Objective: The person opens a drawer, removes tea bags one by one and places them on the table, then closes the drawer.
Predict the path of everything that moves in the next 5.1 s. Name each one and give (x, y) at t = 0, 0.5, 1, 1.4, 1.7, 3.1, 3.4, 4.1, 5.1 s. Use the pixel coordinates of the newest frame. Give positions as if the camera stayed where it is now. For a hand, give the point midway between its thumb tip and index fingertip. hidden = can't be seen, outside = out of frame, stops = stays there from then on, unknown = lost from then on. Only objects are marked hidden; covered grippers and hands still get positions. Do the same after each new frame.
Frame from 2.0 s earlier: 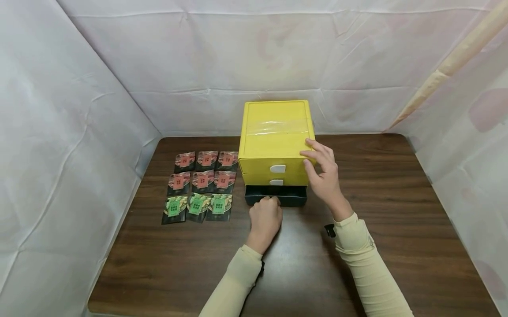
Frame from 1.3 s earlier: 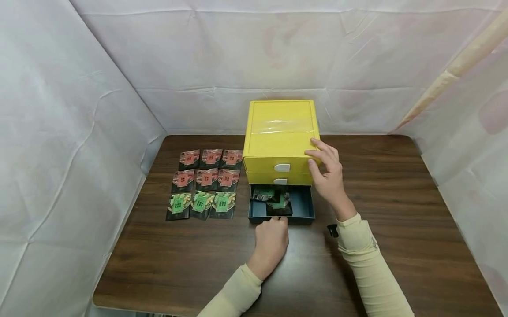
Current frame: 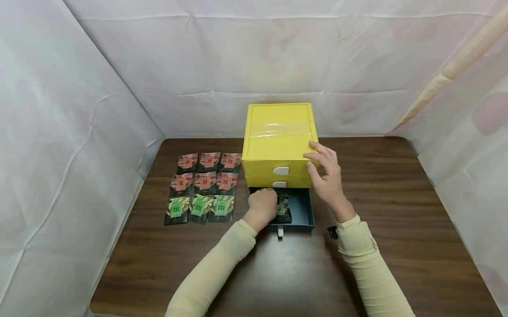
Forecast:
dark green tea bag: hidden hidden (269, 205) (271, 204) (273, 201) (238, 194) (222, 204) (216, 222) (218, 232)
left hand: (273, 208) (275, 203) (276, 199) (276, 202) (276, 204) (239, 199) (221, 208) (219, 226) (227, 245)

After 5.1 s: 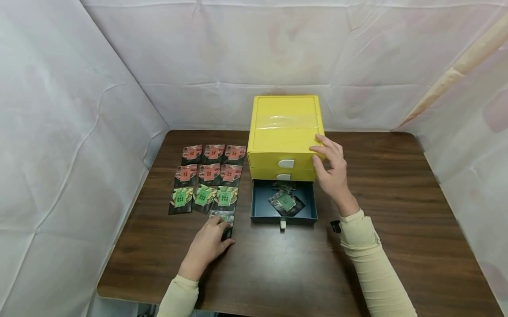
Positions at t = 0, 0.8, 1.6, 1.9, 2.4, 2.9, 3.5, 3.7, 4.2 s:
left hand: (230, 236) (271, 270) (305, 212) (290, 202) (292, 205) (292, 200) (291, 200) (292, 202) (287, 198)

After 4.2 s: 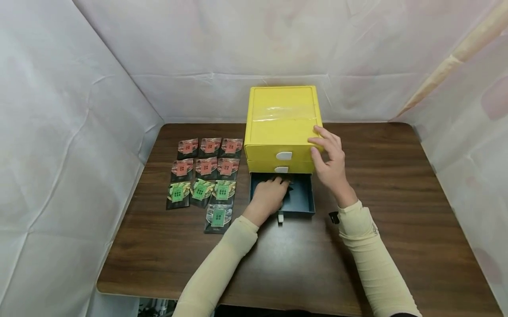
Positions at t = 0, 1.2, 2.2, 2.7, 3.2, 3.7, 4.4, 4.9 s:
dark green tea bag: (279, 188) (198, 209) (196, 223) stops
left hand: (285, 191) (201, 213) (194, 229) (227, 207) (257, 197) (280, 195) (285, 180) (286, 187)

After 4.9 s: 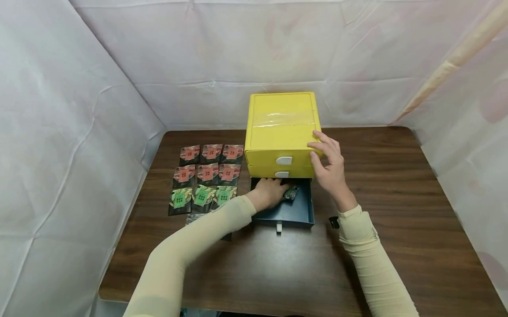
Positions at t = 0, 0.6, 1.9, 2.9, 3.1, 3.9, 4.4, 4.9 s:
dark green tea bag: (287, 192) (278, 189) (184, 213) (177, 228) (176, 229) stops
left hand: (286, 191) (278, 193) (188, 215) (175, 235) (174, 239) (209, 225) (262, 237) (276, 242)

